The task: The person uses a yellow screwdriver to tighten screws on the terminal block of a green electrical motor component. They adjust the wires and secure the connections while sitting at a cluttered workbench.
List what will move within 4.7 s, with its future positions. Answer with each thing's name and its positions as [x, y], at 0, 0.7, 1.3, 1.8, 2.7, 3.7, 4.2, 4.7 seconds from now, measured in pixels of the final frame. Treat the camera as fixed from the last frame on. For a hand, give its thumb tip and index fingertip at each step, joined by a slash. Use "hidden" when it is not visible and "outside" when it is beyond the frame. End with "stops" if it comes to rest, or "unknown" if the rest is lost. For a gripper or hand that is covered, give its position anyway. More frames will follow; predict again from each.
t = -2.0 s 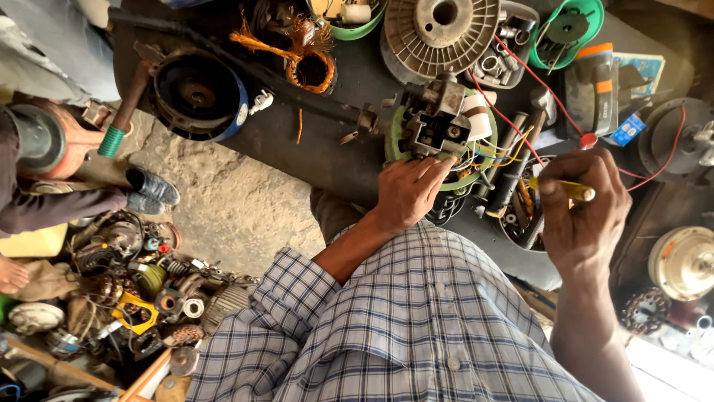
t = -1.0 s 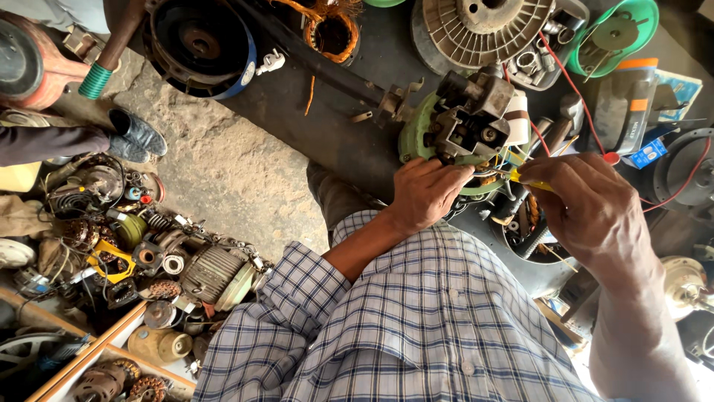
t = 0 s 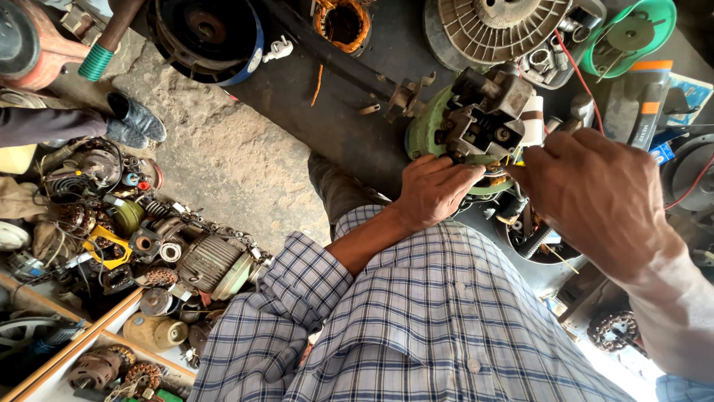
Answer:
right hand: [518, 177]/[549, 174] [531, 172]/[534, 167] [523, 177]/[511, 162] [524, 175]/[513, 160] [541, 184]/[535, 172] [540, 181]/[529, 168] [535, 183]/[530, 174] [517, 178]/[520, 172]

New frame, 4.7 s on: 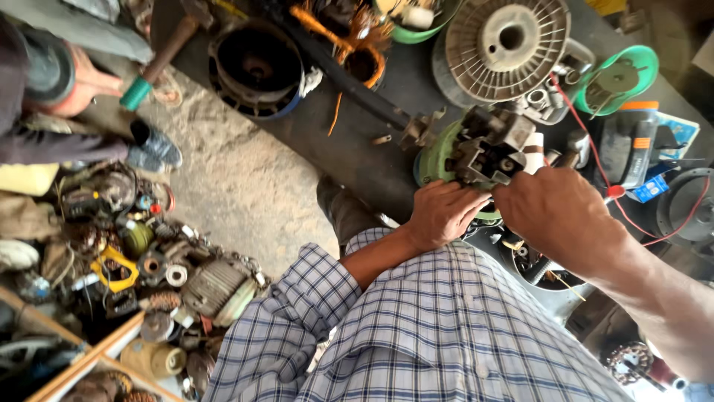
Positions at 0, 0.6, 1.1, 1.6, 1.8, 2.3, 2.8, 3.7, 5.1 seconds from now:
yellow screwdriver: hidden [636, 238] [580, 211] [559, 195] [560, 197] [561, 202] [584, 201] [526, 213] [530, 200]
green motor with white capacitor and wires: [481, 156] [493, 156] [497, 154] [503, 157] stops
left hand: [485, 203]/[489, 192] [487, 198]/[494, 185] [484, 194]/[492, 174] [493, 193]/[497, 162] [489, 191]/[495, 162] [485, 192]/[496, 159] [491, 197]/[499, 161] [492, 195]/[501, 159] [496, 215]/[527, 176]
right hand: [520, 207]/[523, 202] [616, 237]/[619, 220] [564, 224]/[562, 216] [542, 196]/[546, 178] [507, 203]/[528, 189] [521, 203]/[554, 187] [559, 205]/[567, 178] [506, 230]/[510, 224] [502, 220]/[507, 211]

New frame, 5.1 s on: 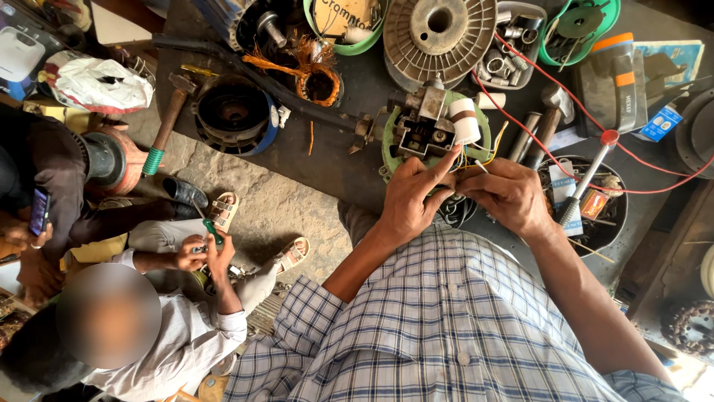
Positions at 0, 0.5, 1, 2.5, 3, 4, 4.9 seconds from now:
yellow screwdriver: [484, 170] [485, 157] [478, 161] [543, 175] [514, 174] [514, 197] [542, 223]
green motor with white capacitor and wires: [436, 136] [434, 135] [433, 140] [439, 133] [443, 132] [472, 139] [517, 174]
left hand: [454, 192]/[455, 146] [455, 195]/[458, 142] [446, 197]/[436, 154] [492, 184]/[510, 146] [476, 184]/[507, 155] [475, 186]/[527, 173] [538, 204]/[611, 220]
right hand: [464, 196]/[464, 185] [465, 195]/[467, 186] [463, 196]/[476, 186] [499, 188]/[508, 185] [486, 189]/[483, 191] [479, 200]/[488, 199] [519, 226]/[536, 220]

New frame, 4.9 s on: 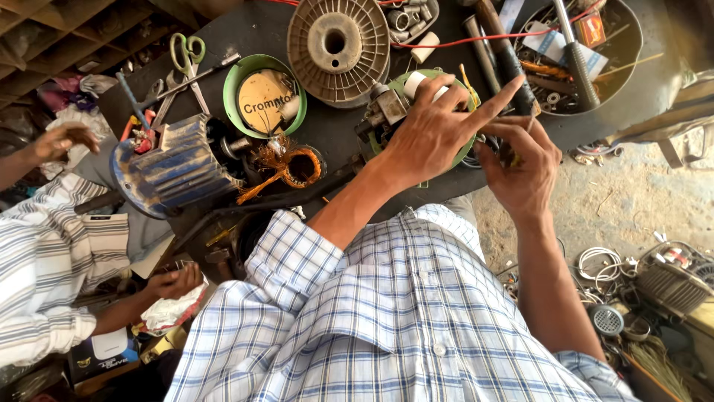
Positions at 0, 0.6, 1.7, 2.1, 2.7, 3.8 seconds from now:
yellow screwdriver: [495, 127] [525, 124] [495, 145] [520, 147] [509, 139] [483, 123]
green motor with white capacitor and wires: [424, 123] [427, 124] [429, 124] [436, 122] [435, 125] [388, 133]
left hand: [473, 119]/[517, 82] [469, 96]/[531, 63] [463, 133]/[527, 94] [480, 132]/[540, 93] [485, 102]/[535, 81] [396, 179]/[395, 150]
right hand: [481, 147]/[487, 130] [487, 130]/[489, 115] [477, 140]/[487, 139] [483, 146]/[488, 133] [479, 148]/[484, 135] [474, 131]/[474, 114]

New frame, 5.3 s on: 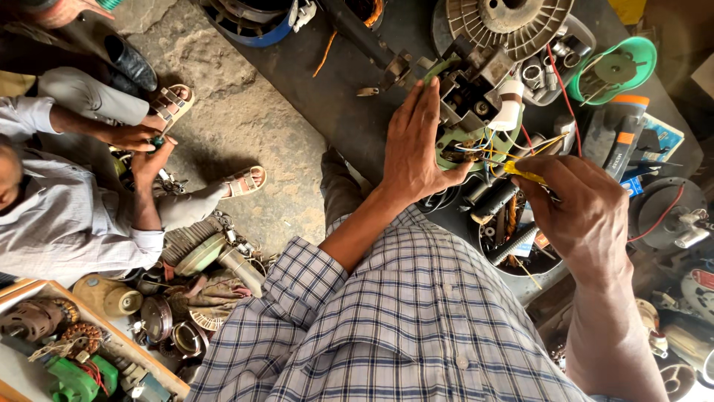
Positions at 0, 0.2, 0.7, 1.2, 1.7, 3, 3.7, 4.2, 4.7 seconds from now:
yellow screwdriver: [523, 173] [518, 171] [512, 167] [493, 156] [484, 151] [494, 149] [534, 200] [517, 194] [520, 190]
green motor with white capacitor and wires: [474, 114] [475, 114] [473, 113] [473, 109] [472, 107] [470, 108] [472, 107] [455, 109] [461, 104]
left hand: [469, 162]/[431, 83] [470, 164]/[432, 83] [470, 165]/[434, 84] [471, 166]/[435, 84] [471, 166]/[437, 85] [471, 164]/[441, 80] [471, 165]/[443, 82] [484, 171]/[493, 129] [499, 159]/[543, 127]
right hand: [515, 177]/[524, 166] [513, 177]/[521, 164] [509, 172]/[515, 154] [491, 168]/[501, 150] [517, 168]/[487, 149] [505, 173]/[487, 151] [516, 193]/[529, 176] [516, 176]/[520, 176] [503, 169]/[518, 181]

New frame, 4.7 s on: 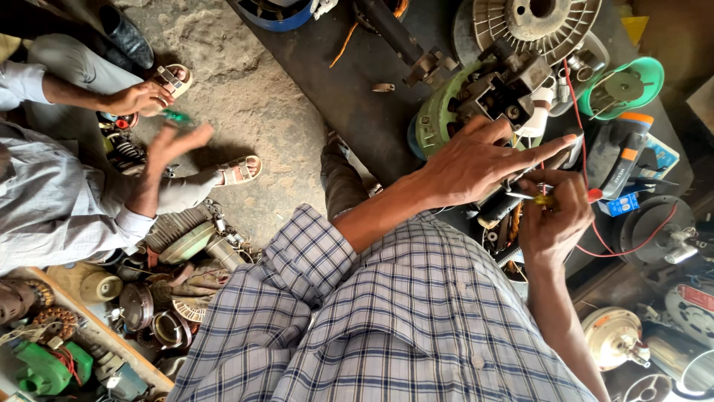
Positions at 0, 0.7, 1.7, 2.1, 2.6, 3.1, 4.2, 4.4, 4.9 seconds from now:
yellow screwdriver: [539, 199] [539, 174] [509, 196] [508, 191] [501, 192] [548, 202] [534, 148] [527, 147] [522, 151]
green motor with white capacitor and wires: [485, 109] [476, 105] [487, 106] [484, 101] [486, 94] [483, 92] stops
left hand: [519, 167]/[571, 138] [484, 167]/[519, 149] [495, 163]/[537, 156] [493, 160]/[533, 152] [494, 155]/[535, 145] [484, 152]/[525, 143] [477, 158]/[506, 139] [476, 155]/[506, 138] [473, 162]/[492, 145]
right hand: [522, 177]/[537, 189] [544, 152]/[538, 154] [503, 177]/[520, 166] [501, 172]/[515, 160] [494, 176]/[509, 169] [536, 198]/[550, 189] [517, 149]/[551, 138] [514, 152]/[535, 144] [512, 161]/[530, 139]

